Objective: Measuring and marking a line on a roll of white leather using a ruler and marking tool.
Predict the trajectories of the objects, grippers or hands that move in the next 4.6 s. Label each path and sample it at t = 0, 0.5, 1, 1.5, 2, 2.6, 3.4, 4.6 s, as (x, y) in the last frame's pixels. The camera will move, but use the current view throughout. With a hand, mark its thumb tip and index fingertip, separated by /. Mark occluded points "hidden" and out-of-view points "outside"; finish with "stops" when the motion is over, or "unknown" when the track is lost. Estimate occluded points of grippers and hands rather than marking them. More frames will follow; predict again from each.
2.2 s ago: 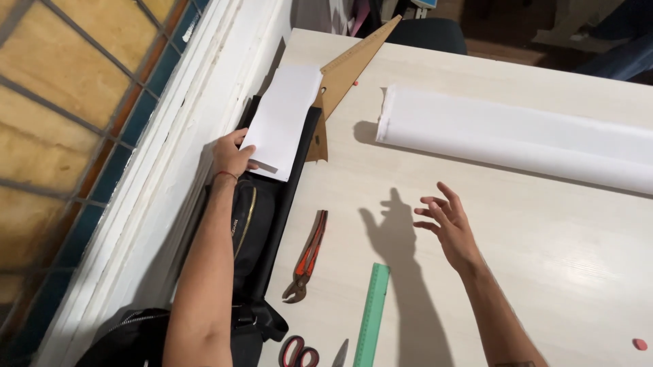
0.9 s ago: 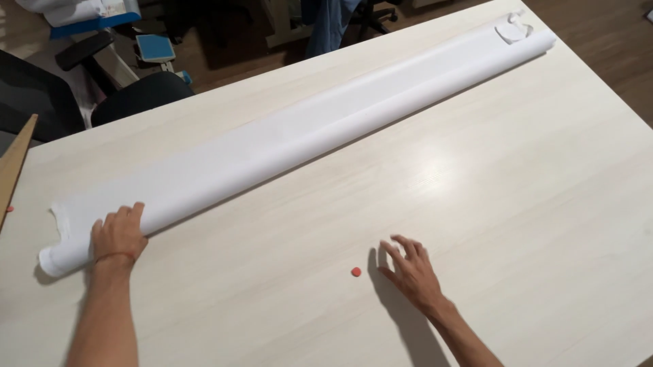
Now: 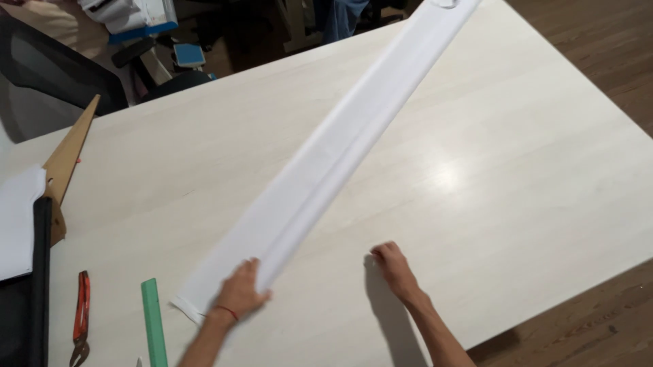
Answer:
roll of white leather: (332, 158) (430, 212) (487, 193) (467, 174) (455, 194) (439, 191) (407, 179) (402, 186)
left hand: (272, 293)/(258, 259) outside (458, 263)/(472, 249) (492, 224)/(485, 204) (545, 282)/(521, 246) (532, 308)/(526, 260) (494, 310)/(496, 275) (463, 338)/(448, 292)
right hand: (376, 252)/(372, 254) (451, 290)/(485, 280) (551, 264)/(576, 256) outside (570, 150)/(569, 121) (479, 145)/(476, 116) (430, 128)/(439, 104) (403, 142)/(404, 125)

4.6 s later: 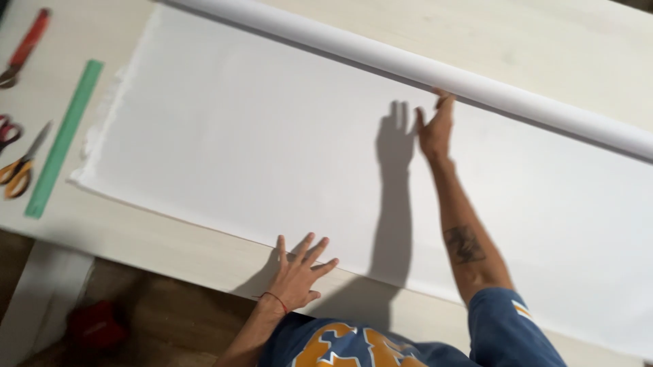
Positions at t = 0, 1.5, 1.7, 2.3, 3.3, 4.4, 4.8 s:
roll of white leather: (393, 153) (268, 141) stops
green plastic ruler: (64, 139) (64, 139) (64, 139) (64, 139) (69, 123) (64, 122) (71, 120)
small red marking chalk: hidden (338, 235) (308, 223) (312, 212) (294, 214) stops
left hand: (321, 297)/(337, 258) (248, 307)/(252, 282) (208, 299)/(209, 279) (188, 261)/(188, 249) (70, 182)/(56, 170) (66, 180)/(46, 182) (69, 176)/(49, 174)
right hand: (417, 108)/(431, 90) (334, 234)/(342, 231) (310, 224)/(312, 217) (316, 210)/(322, 199) (252, 192)/(262, 188) (255, 205)/(263, 202) (250, 205)/(259, 203)

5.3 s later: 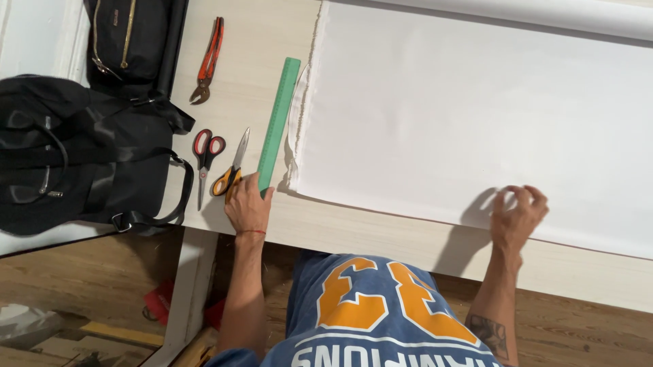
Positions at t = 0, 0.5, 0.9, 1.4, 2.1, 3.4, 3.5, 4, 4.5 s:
green plastic ruler: (278, 127) (277, 125) (254, 104) (284, 134) (348, 97) (309, 107) stops
small red marking chalk: (522, 198) (523, 201) (530, 204) (507, 180) hidden (404, 168) (405, 162) (401, 157) (400, 156)
left hand: (271, 189)/(256, 174) (267, 190)/(253, 174) (248, 167)/(250, 169) (241, 113)/(217, 111) (356, 128)/(363, 89) (317, 147)/(324, 97) stops
right hand: (500, 191)/(508, 188) (514, 194)/(518, 183) (518, 194)/(521, 193) (498, 179)/(507, 176) (341, 200)/(341, 196) (403, 170)/(408, 167) (405, 166)/(408, 165) stops

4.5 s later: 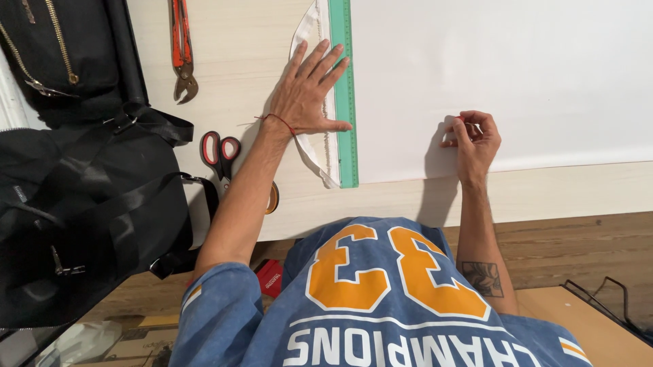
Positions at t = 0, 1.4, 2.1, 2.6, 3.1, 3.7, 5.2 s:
green plastic ruler: (344, 89) (341, 72) (341, 69) (342, 61) stops
small red marking chalk: (460, 118) outside outside outside outside outside outside
left hand: (355, 132)/(349, 58) (353, 130)/(347, 56) (354, 127)/(347, 55) (354, 120)/(347, 47) (354, 116)/(347, 44) (354, 116)/(347, 43) (354, 116)/(341, 44)
right hand: (457, 119)/(461, 118) outside outside outside outside outside outside

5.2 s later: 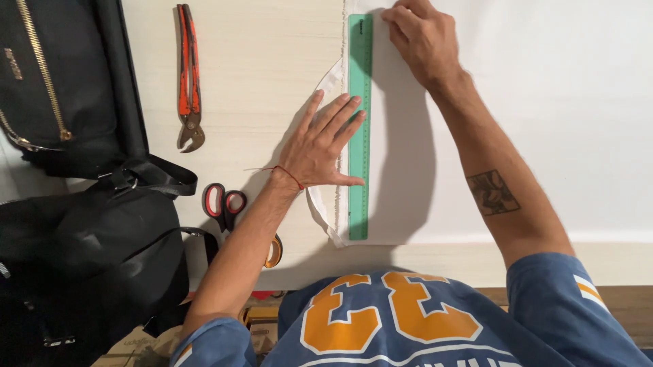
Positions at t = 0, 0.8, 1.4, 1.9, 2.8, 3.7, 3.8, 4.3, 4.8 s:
green plastic ruler: (359, 127) (358, 132) (359, 132) (358, 133) (356, 149) (478, 150) (478, 153) (476, 152) (475, 147)
small red marking chalk: (385, 15) (384, 19) (385, 17) (377, 17) (537, 139) (530, 210) (529, 211) (533, 210) (549, 129)
left hand: (369, 184)/(364, 113) (368, 185)/(362, 114) (366, 187)/(364, 115) (366, 187)/(363, 115) (367, 197)/(363, 126) (475, 201)/(488, 126) stops
right hand: (390, 19)/(384, 15) (388, 18)/(383, 17) (385, 19)/(383, 19) (382, 17)/(380, 19) (543, 135)/(551, 133) (532, 212)/(534, 209) (531, 215)/(531, 212) (534, 212)/(535, 209) (549, 129)/(550, 126)

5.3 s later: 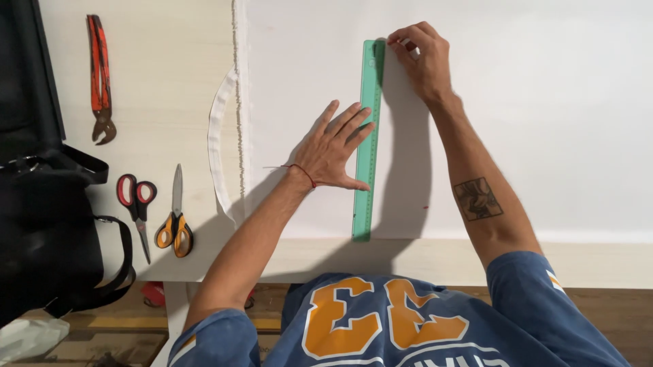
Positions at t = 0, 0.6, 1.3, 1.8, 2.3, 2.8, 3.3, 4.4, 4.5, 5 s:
green plastic ruler: (368, 141) (367, 139) (369, 132) (370, 131) (369, 131) (356, 139) (356, 140) (357, 140) (356, 142) (354, 146)
small red marking chalk: (390, 42) (387, 41) (390, 42) (390, 42) (391, 31) (386, 29) (387, 31) (385, 31) (392, 31) (449, 83)
left hand: (370, 191)/(374, 122) (370, 190)/(374, 121) (372, 180)/(376, 113) (372, 180)/(376, 112) (372, 180)/(375, 112) (372, 189)/(360, 122) stops
right hand: (395, 43)/(388, 41) (391, 41)/(386, 40) (393, 44)/(388, 41) (392, 43)/(388, 41) (393, 31)/(389, 31) (389, 31)/(389, 29) (392, 31)/(391, 31) (389, 29)/(389, 30) (394, 28)/(393, 31) (447, 83)/(448, 78)

